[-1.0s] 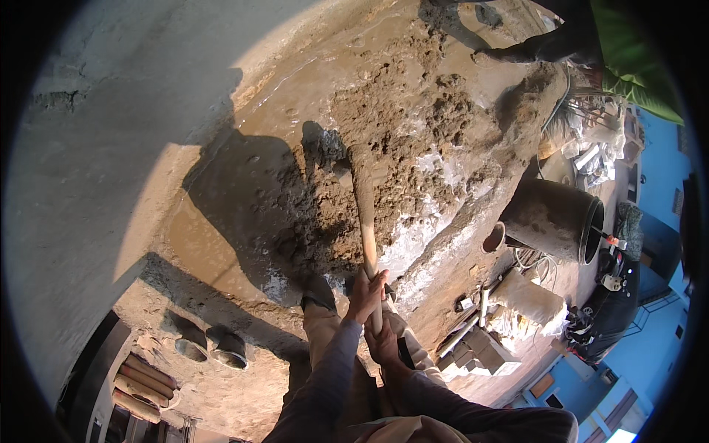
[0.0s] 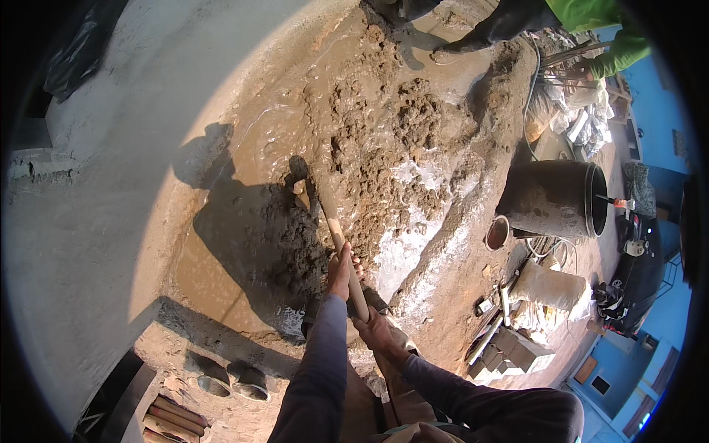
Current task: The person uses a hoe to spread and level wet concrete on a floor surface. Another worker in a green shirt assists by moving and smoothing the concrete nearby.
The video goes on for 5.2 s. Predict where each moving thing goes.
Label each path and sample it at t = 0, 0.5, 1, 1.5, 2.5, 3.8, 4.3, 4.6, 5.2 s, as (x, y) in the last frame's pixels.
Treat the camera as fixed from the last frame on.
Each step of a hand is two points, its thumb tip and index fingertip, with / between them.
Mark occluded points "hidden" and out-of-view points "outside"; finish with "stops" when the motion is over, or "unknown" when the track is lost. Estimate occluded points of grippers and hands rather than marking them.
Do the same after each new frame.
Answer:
wooden-handled hoe: (333, 227) (361, 103) (367, 178) (378, 205) (355, 245) (298, 208) (270, 267) (253, 231) (268, 208)
left hand: (352, 249)/(357, 251) (357, 245)/(349, 230) (344, 282)/(349, 281) (397, 250)/(393, 248) (368, 269)/(372, 275) (326, 232)/(326, 240) (296, 274)/(301, 282) (269, 227)/(273, 234) (290, 223)/(292, 224)
right hand: (357, 317)/(362, 311) (364, 187)/(367, 186) (369, 255)/(377, 254) (377, 311)/(388, 303) (369, 332)/(381, 322) (339, 307)/(347, 299) (335, 333)/(339, 321) (313, 281)/(317, 270) (324, 297)/(332, 286)

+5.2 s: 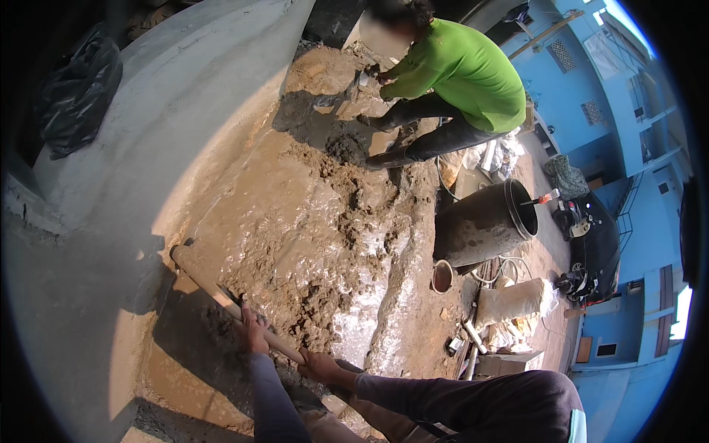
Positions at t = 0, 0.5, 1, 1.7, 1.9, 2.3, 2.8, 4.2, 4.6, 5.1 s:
wooden-handled hoe: (225, 301) (275, 367) (291, 351) (343, 241) (344, 279) (321, 318) (293, 360) (286, 220) (299, 308) (378, 222)
left hand: (248, 313)/(250, 314) (305, 373)/(311, 380) (309, 347)/(310, 355) (364, 254)/(354, 259) (351, 296)/(344, 301) (348, 342)/(345, 346) (321, 373)/(320, 381) (310, 231)/(304, 240) (322, 320)/(320, 327) (377, 287)/(363, 275)
right hand: (298, 372)/(302, 362) (360, 417)/(359, 403) (346, 406)/(351, 399) (351, 308)/(350, 304) (334, 346)/(336, 342) (342, 400)/(353, 393) (340, 433)/(346, 427) (312, 298)/(320, 291) (334, 379)/(342, 374) (372, 296)/(379, 300)

